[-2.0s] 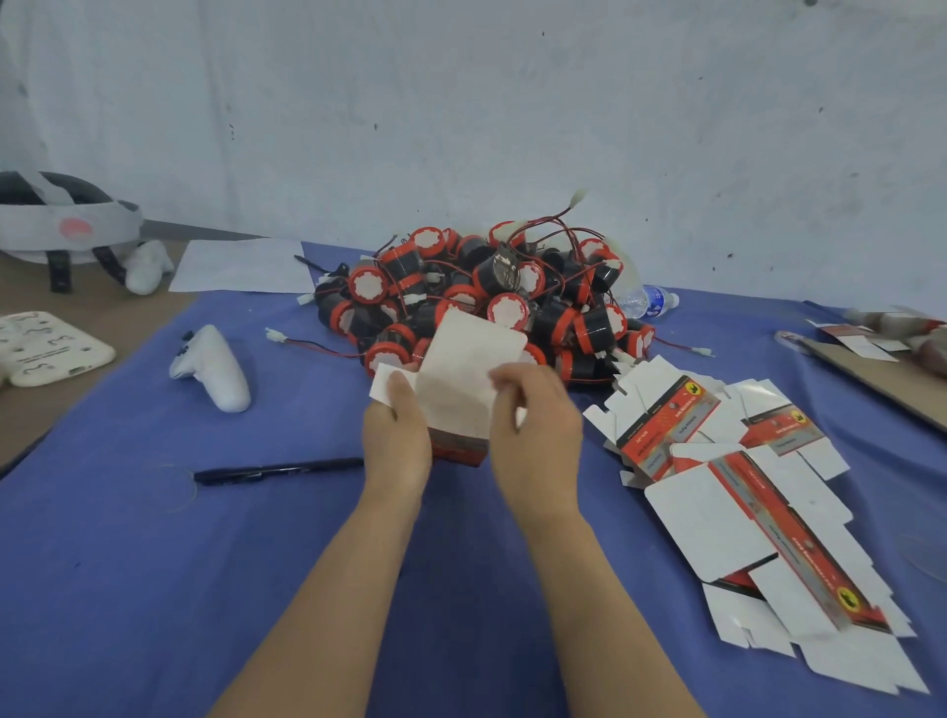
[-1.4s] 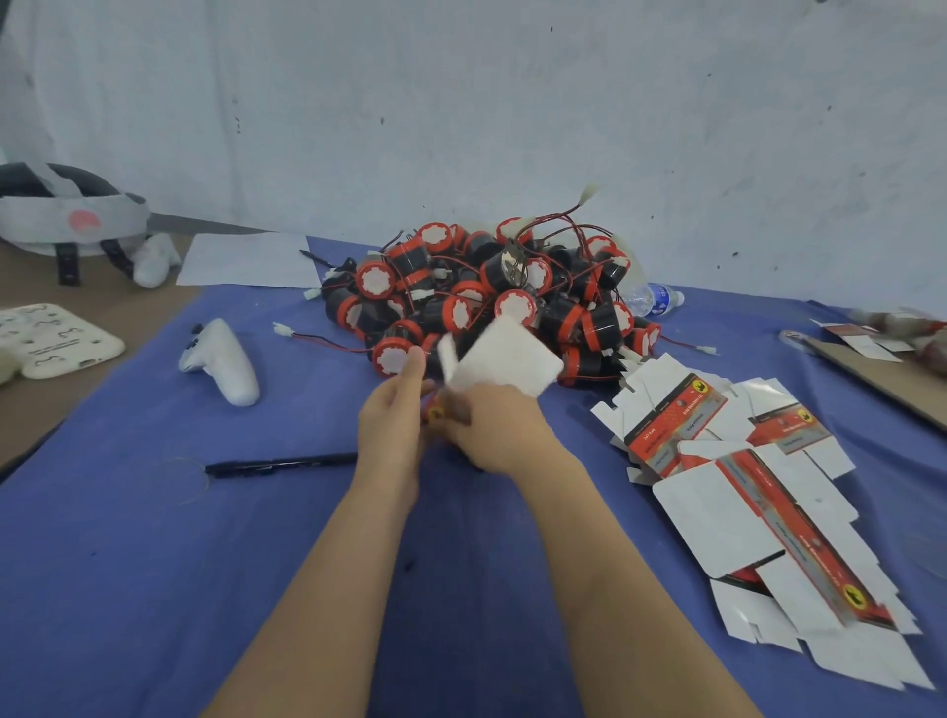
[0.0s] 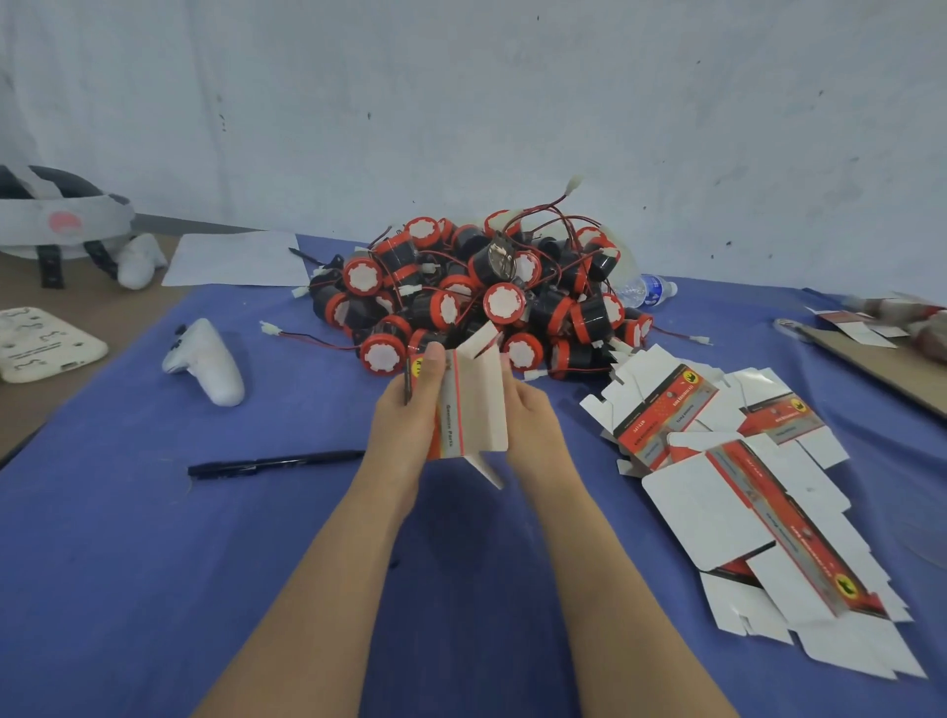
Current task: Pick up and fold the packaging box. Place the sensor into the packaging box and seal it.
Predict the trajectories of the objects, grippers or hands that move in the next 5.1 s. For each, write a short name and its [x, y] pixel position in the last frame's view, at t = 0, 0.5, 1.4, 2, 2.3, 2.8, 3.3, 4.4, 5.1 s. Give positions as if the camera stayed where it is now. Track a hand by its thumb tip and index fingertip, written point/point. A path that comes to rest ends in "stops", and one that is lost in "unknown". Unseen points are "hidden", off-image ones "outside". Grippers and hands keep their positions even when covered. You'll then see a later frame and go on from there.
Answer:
red and white packaging box: [456, 404] [457, 409] [479, 379] [443, 378] [276, 359] [293, 362] [462, 395] [459, 394] [472, 413]
red and black wired sensor: [383, 351] [383, 351] [383, 351] [383, 351] [376, 345] [383, 337] [543, 316] [473, 402] [465, 421]
left hand: [439, 346]/[456, 367] [435, 346]/[458, 372] [437, 380]/[437, 362] [430, 362]/[398, 349] [261, 354]/[260, 382] [306, 349]/[283, 384] [502, 410]/[434, 397] [484, 445]/[438, 379] [471, 409]/[461, 386]
right hand: [484, 364]/[465, 403] [514, 361]/[500, 404] [509, 367]/[521, 367] [532, 364]/[515, 366] [383, 347]/[390, 313] [360, 360]/[392, 335] [542, 297]/[553, 292] [440, 382]/[495, 407] [507, 370]/[495, 388]

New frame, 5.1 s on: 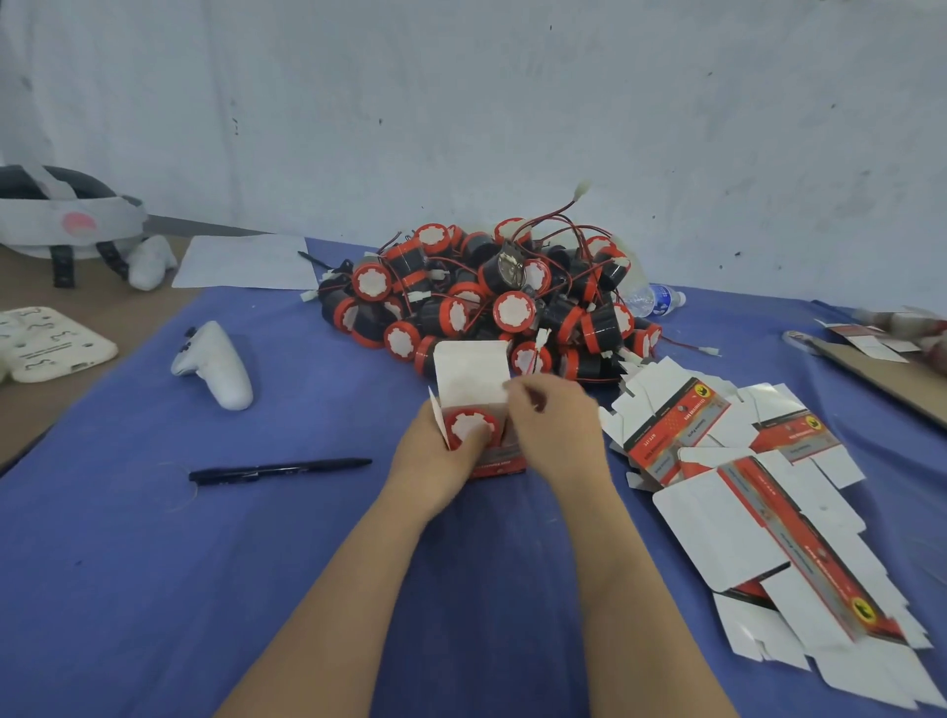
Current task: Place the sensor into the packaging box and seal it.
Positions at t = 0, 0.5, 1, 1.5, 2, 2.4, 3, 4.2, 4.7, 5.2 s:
red and white packaging box: [481, 422] [507, 443] [482, 427] [481, 423] [479, 418] [480, 417] [475, 406] [490, 424] stops
red and black wired sensor: [473, 429] [492, 444] [468, 430] [470, 428] [471, 427] [469, 429] [461, 428] [480, 433] stops
left hand: [480, 418]/[470, 394] [497, 434]/[491, 408] [471, 417]/[459, 396] [474, 414]/[459, 392] [474, 418]/[460, 396] [476, 419]/[460, 398] [476, 413]/[461, 395] [488, 423]/[475, 401] stops
right hand: [517, 379]/[504, 397] [587, 359]/[586, 359] [537, 387]/[524, 374] [520, 396]/[513, 412] [520, 408]/[511, 375] [512, 409]/[502, 407] [477, 398]/[482, 399] [514, 417]/[521, 429] [538, 424]/[529, 417] [519, 420]/[523, 449]

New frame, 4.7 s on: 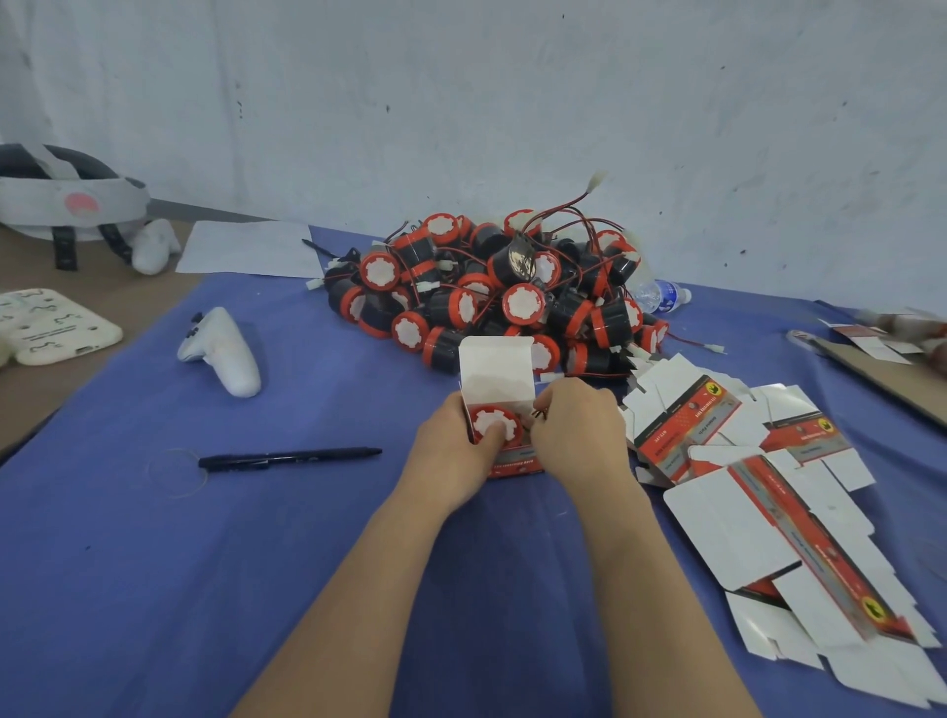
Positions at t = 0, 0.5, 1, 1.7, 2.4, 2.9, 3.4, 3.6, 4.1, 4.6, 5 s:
red and white packaging box: [502, 415] [503, 417] [507, 417] [481, 411] [486, 431] [495, 416] [489, 415] [487, 411] [484, 416] [491, 389] outside
red and black wired sensor: [496, 425] [496, 425] [498, 426] [463, 416] hidden hidden hidden hidden hidden hidden hidden
left hand: [498, 416]/[485, 392] [498, 415]/[484, 390] [499, 417]/[485, 390] [466, 403]/[435, 364] [440, 411]/[470, 401] [477, 408]/[480, 376] [463, 395]/[474, 378] [465, 407]/[478, 377] [450, 392]/[467, 377] [464, 378]/[460, 347] outside
right hand: [549, 417]/[539, 410] [530, 413]/[534, 442] [528, 421]/[569, 374] [495, 412]/[484, 423] [487, 440]/[471, 393] [510, 401]/[511, 376] [515, 389]/[493, 374] [502, 406]/[496, 376] [507, 390]/[491, 397] [517, 398]/[507, 374] outside

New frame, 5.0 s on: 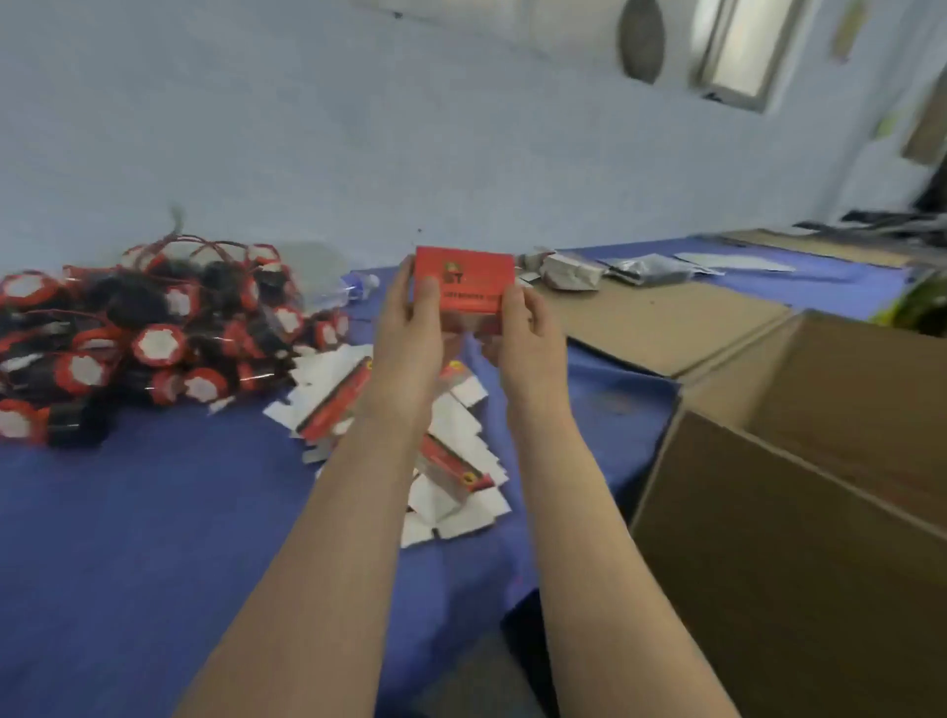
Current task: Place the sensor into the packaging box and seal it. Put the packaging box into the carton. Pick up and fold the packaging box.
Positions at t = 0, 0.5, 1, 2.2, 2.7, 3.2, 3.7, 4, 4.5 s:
red and white packaging box: [441, 459] [412, 449] [383, 440] [86, 428] [115, 413] [116, 402] [82, 425] [87, 430] [94, 427]
left hand: [428, 279]/[429, 256] [881, 326]/[899, 351] [338, 427]/[298, 428] [61, 438]/outside [39, 446]/outside outside outside outside outside
right hand: [505, 288]/[493, 286] [921, 354]/[929, 319] [393, 471]/[432, 450] [111, 408]/[125, 387] [144, 421]/[149, 375] [146, 383]/[126, 392] [112, 397]/[97, 394] [94, 393]/[76, 378] [54, 417]/[49, 396]

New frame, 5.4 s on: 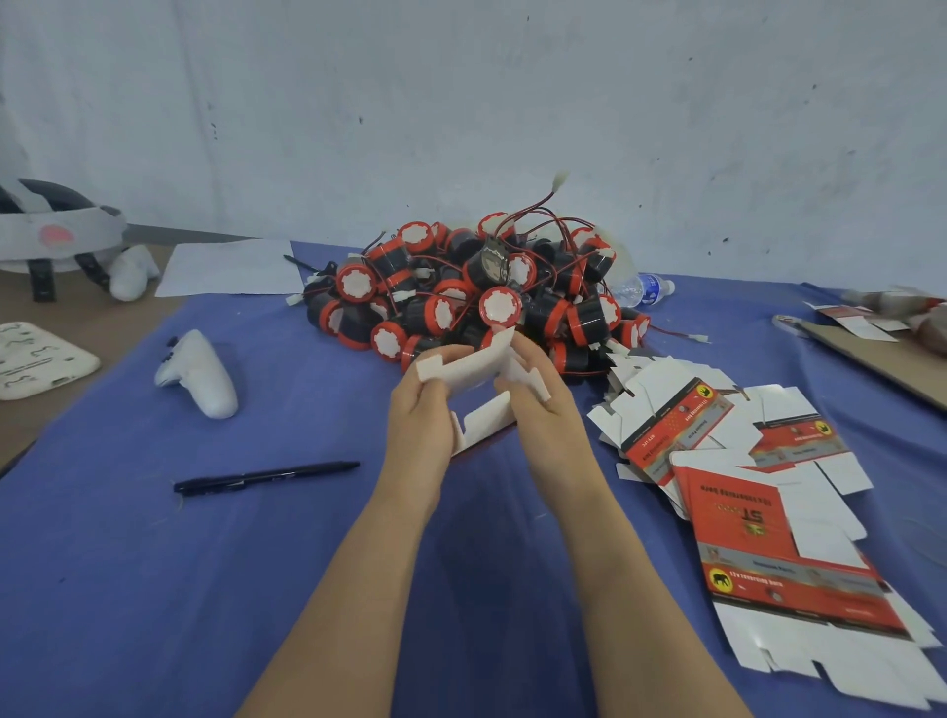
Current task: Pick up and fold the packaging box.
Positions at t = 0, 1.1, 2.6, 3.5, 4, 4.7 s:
red and white packaging box: [479, 395] [495, 410] [481, 423] [476, 421] [435, 416] [451, 423]
left hand: [442, 385]/[479, 350] [477, 395]/[486, 339] [436, 405]/[478, 379] [429, 409]/[469, 373] [368, 400]/[396, 375] [410, 396]/[441, 379]
right hand: [499, 377]/[492, 334] [508, 359]/[491, 354] [510, 427]/[484, 385] [478, 444]/[457, 391] [462, 389]/[439, 362] [450, 418]/[444, 401]

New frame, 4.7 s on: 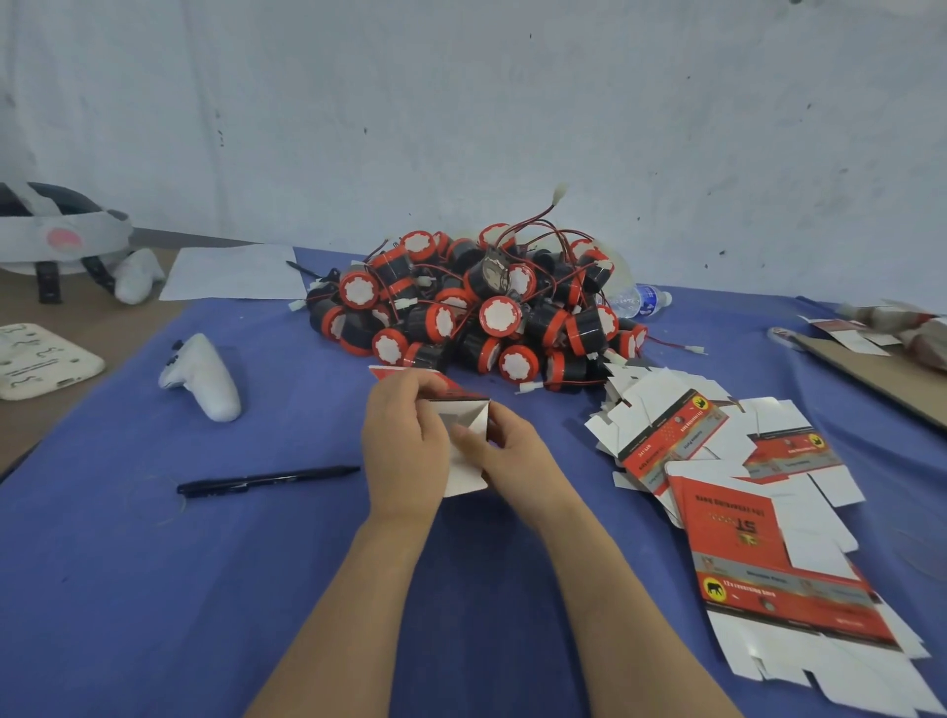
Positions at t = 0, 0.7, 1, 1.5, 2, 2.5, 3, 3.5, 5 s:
red and white packaging box: [451, 429] [492, 406] [473, 413] [447, 383] [484, 403] [474, 397] [444, 373] [451, 408] [453, 395]
left hand: [412, 402]/[442, 385] [480, 409]/[464, 357] [447, 418]/[449, 371] [428, 394]/[427, 345] [479, 393]/[448, 344] [447, 374]/[430, 334] [402, 366]/[428, 367] [404, 350]/[444, 385] [454, 406]/[419, 383]
right hand: [451, 424]/[445, 407] [505, 415]/[491, 400] [489, 421]/[489, 397] [480, 392]/[480, 351] [504, 388]/[502, 375] [503, 380]/[478, 370] [435, 415]/[459, 389] [455, 379]/[487, 425] [485, 383]/[478, 384]

